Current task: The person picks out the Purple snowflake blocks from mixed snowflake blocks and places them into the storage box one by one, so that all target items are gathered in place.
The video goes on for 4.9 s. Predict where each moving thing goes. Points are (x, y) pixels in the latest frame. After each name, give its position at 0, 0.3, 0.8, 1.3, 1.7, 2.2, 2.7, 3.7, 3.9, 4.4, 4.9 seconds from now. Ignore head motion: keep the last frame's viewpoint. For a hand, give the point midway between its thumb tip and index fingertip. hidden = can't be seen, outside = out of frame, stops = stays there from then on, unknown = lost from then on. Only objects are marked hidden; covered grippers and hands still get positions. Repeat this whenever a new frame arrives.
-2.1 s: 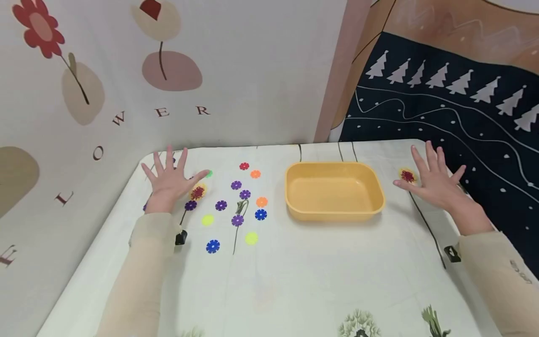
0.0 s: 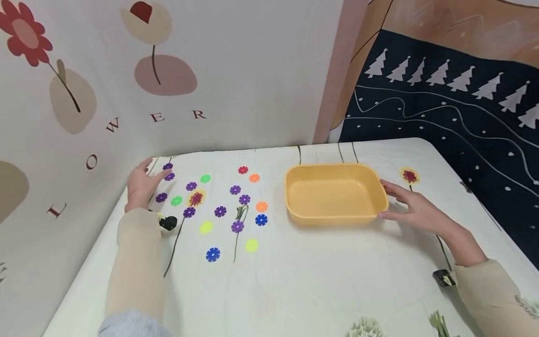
purple snowflake block: (168, 167) (168, 167) (168, 167) (170, 168) (174, 170) (178, 171) (173, 166) (168, 138) (182, 138) (254, 163) (317, 193)
left hand: (150, 163) (151, 164) (155, 165) (160, 167) (163, 169) (166, 171) (162, 167) (159, 139) (172, 140) (244, 165) (308, 194)

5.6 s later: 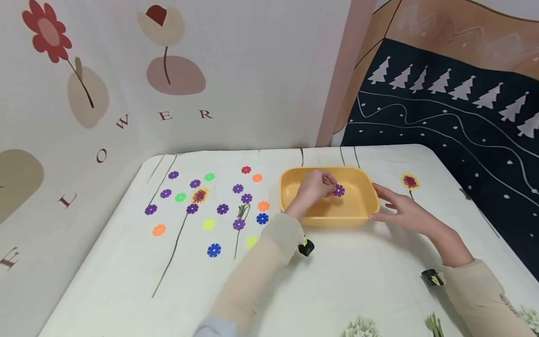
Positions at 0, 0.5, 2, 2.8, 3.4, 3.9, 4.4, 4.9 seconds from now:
purple snowflake block: (174, 175) (174, 175) (174, 175) (174, 175) (174, 175) (174, 174) (175, 178) (184, 163)
left hand: (328, 188) (336, 185) (271, 154) (171, 161) (161, 170) (164, 174) (168, 175) (172, 157)

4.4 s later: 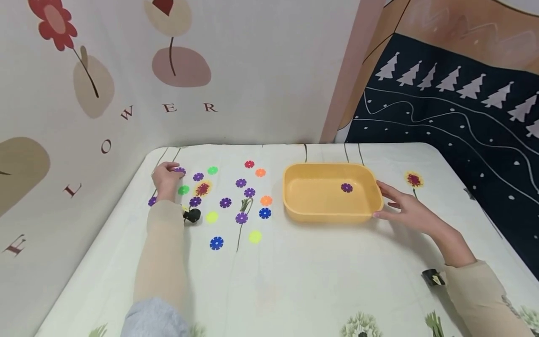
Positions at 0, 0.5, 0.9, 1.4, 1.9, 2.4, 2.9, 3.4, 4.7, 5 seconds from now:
purple snowflake block: (179, 171) (188, 156) (213, 140) (268, 143) (310, 158) (336, 170) (334, 184) stops
left hand: (172, 169) (176, 150) (202, 136) (257, 138) (301, 155) (327, 167) (325, 181) (327, 183) (210, 155) (166, 166)

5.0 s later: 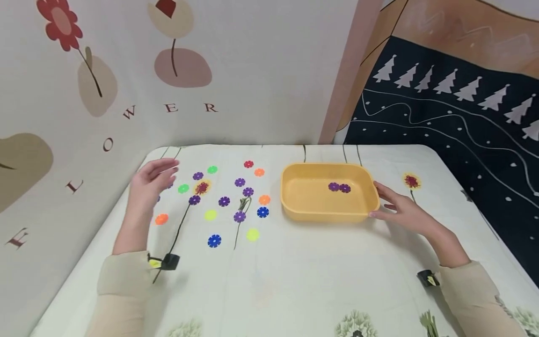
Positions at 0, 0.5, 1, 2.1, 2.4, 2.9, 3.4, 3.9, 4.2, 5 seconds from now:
purple snowflake block: (154, 199) (154, 199) (155, 199) (194, 171) (231, 162) (283, 161) (315, 169) (321, 182) (322, 187) (323, 187)
left hand: (165, 164) (131, 183) (142, 196) (182, 169) (220, 162) (274, 160) (307, 167) (314, 181) (316, 184) (316, 178)

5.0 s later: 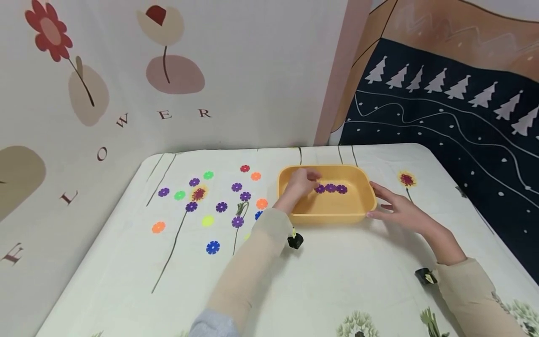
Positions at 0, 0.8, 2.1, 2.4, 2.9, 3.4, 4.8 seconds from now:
purple snowflake block: (163, 192) (163, 192) (163, 192) (164, 191) (164, 189) (173, 169) (277, 156)
left hand: (312, 180) (258, 157) (151, 184) (154, 188) (154, 188) (162, 167) (270, 154)

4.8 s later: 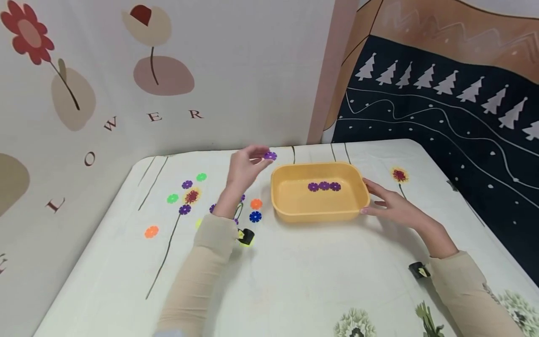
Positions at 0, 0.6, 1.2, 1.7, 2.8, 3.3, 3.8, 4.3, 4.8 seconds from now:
purple snowflake block: (269, 155) (300, 172) (334, 189) (336, 193) (339, 197) stops
left hand: (263, 154) (294, 171) (324, 186) (327, 190) (328, 190) (305, 166) (225, 150) (176, 169) (175, 180)

